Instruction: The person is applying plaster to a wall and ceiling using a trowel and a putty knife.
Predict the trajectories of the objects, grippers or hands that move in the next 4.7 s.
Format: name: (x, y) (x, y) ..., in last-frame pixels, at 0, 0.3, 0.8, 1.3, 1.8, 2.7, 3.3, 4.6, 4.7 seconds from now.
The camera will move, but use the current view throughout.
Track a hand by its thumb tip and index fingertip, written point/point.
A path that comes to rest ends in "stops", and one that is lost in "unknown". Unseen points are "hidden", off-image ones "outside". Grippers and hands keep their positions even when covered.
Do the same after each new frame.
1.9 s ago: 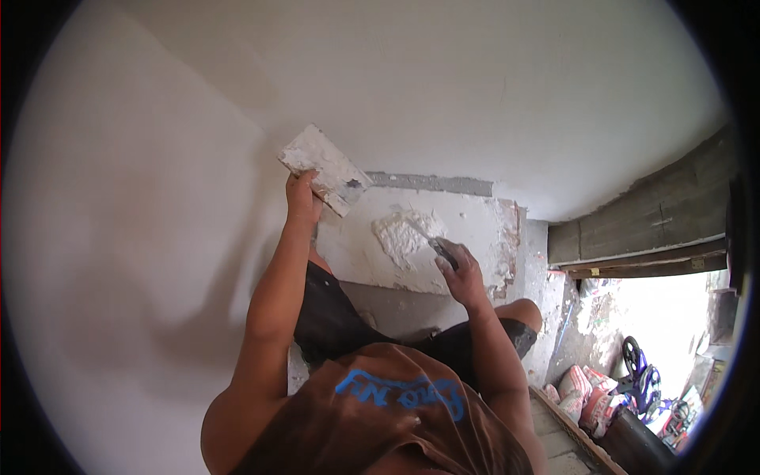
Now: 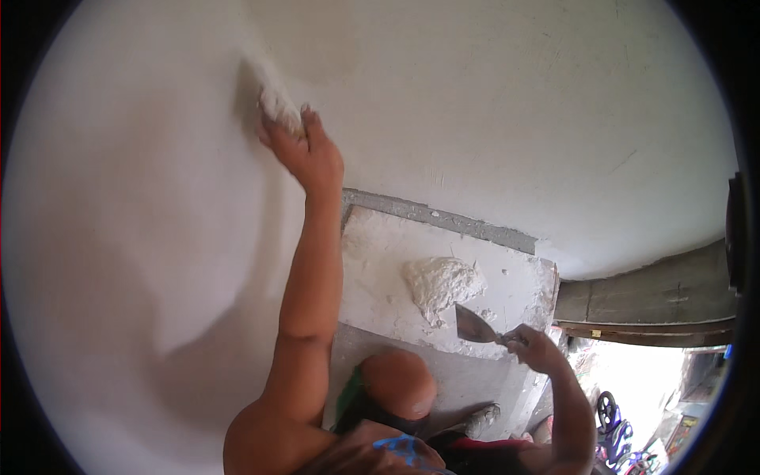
rectangular plastering trowel: (273, 97) (288, 46) (351, 106) (266, 16) outside (354, 139) (285, 77) (412, 251) (421, 271)
metal putty knife: (484, 330) (486, 329) (488, 325) (493, 330) (487, 333) (495, 336) (494, 338) (459, 283) (457, 258)
left hand: (309, 118)/(274, 102) (318, 64)/(275, 45) (383, 122)/(353, 78) (320, 38)/(290, 4) unknown
right hand: (513, 344)/(513, 340) (512, 345)/(513, 340) (516, 339)/(519, 335) (516, 347)/(520, 343) (511, 345)/(515, 338) (516, 348)/(520, 342) (517, 354)/(522, 346) (473, 327)/(479, 308) (476, 308)/(482, 289)

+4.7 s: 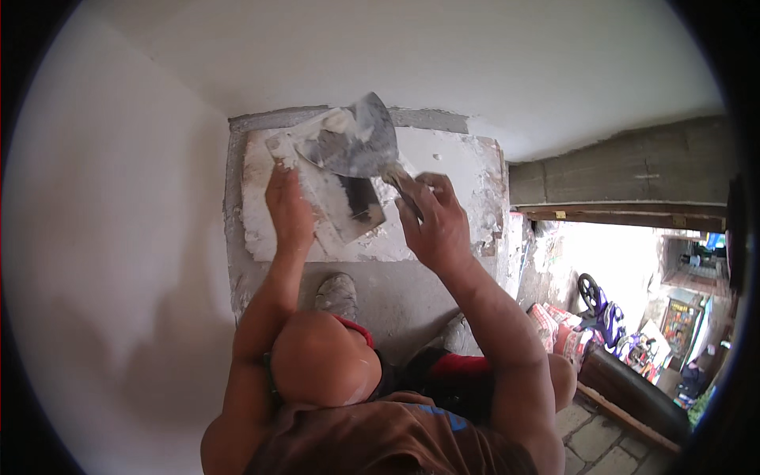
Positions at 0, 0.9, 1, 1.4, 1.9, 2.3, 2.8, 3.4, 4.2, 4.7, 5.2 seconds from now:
rectangular plastering trowel: (329, 178) (244, 195) (283, 211) (267, 197) (82, 74) (123, 39) (137, 55) (122, 27) hidden hidden outside
metal putty knife: (363, 148) (428, 174) (438, 185) (398, 173) (375, 159) (390, 178) (373, 194) (372, 200) (391, 188) (407, 187) (410, 183)
left hand: (286, 170)/(296, 160) (225, 197)/(241, 183) (241, 211)/(253, 199) (246, 201)/(247, 186) (84, 73)/(79, 67) (143, 45)/(128, 49) (172, 45)/(154, 44) (161, 13)/(127, 12) unknown
right hand: (406, 204)/(405, 179) (461, 209)/(462, 206) (457, 216)/(460, 212) (429, 204)/(432, 194) (414, 193)/(416, 181) (423, 210)/(426, 198) (415, 218)/(417, 204) (410, 224)/(414, 209) (426, 217)/(429, 205) (436, 218)/(438, 207) (444, 213)/(446, 201)

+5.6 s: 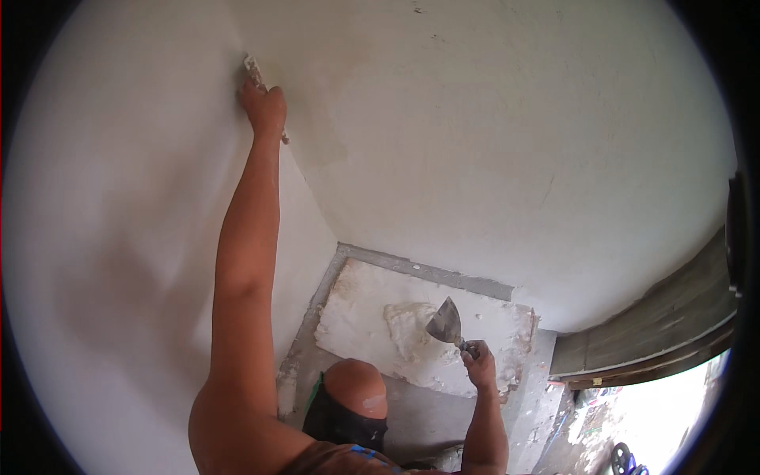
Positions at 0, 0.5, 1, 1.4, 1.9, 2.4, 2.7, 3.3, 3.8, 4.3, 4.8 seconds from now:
rectangular plastering trowel: (260, 85) (258, 84) (239, 78) (241, 78) (345, 51) (307, 48) (288, 47) (328, 154) (338, 224) (372, 333) (373, 336)
metal putty knife: (449, 328) (441, 322) (438, 319) (442, 320) (442, 322) (443, 322) (438, 325) (443, 336) (443, 345) (457, 351) (473, 372)
left hand: (271, 92)/(262, 79) (280, 86)/(265, 65) (250, 67)/(235, 49) (247, 73)/(238, 57) (343, 57)/(325, 28) outside (287, 60)/(279, 22) (334, 174)/(335, 138) (349, 246)/(342, 227) (356, 324)/(364, 322) (359, 323)/(367, 321)
right hand: (466, 354)/(470, 347) (459, 348)/(463, 342) (455, 344)/(458, 338) (458, 344)/(462, 338) (454, 345)/(457, 340) (458, 346)/(462, 341) (456, 350)/(460, 343) (460, 361)/(464, 355) (459, 374)/(466, 365) (470, 368)/(467, 373) (486, 389)/(484, 394)

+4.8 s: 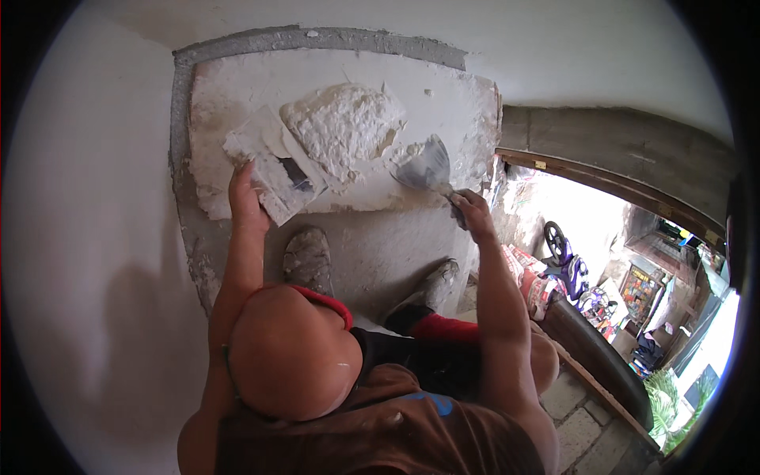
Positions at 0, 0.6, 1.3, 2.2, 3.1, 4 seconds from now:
rectangular plastering trowel: (277, 166) (288, 145) (288, 157) (265, 158) (266, 153) (116, 16)
metal putty knife: (429, 171) (398, 142) (375, 146) (345, 149) (326, 172) (370, 163)
left hand: (249, 160)/(257, 147) (261, 134)/(277, 129) (252, 152)/(272, 132) (230, 141)/(251, 140) (235, 147)/(256, 140) (140, 11)/(109, 21)
right hand: (454, 194)/(450, 199) (432, 192)/(429, 179) (410, 182)/(417, 166) (378, 184)/(378, 179) (376, 199)/(380, 181) (392, 197)/(398, 181)

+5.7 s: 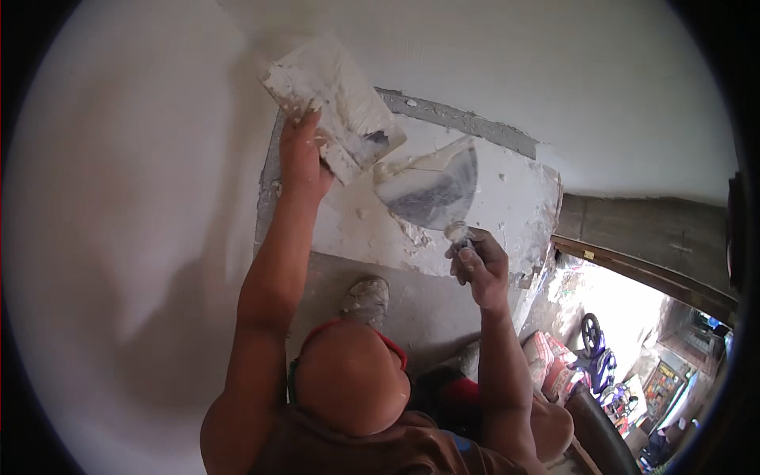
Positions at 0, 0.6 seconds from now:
rectangular plastering trowel: (332, 107) (342, 130)
metal putty knife: (435, 194) (421, 202)
left hand: (319, 111)/(318, 91) (316, 146)/(315, 124)
right hand: (465, 251)/(459, 235) (452, 249)/(448, 248)

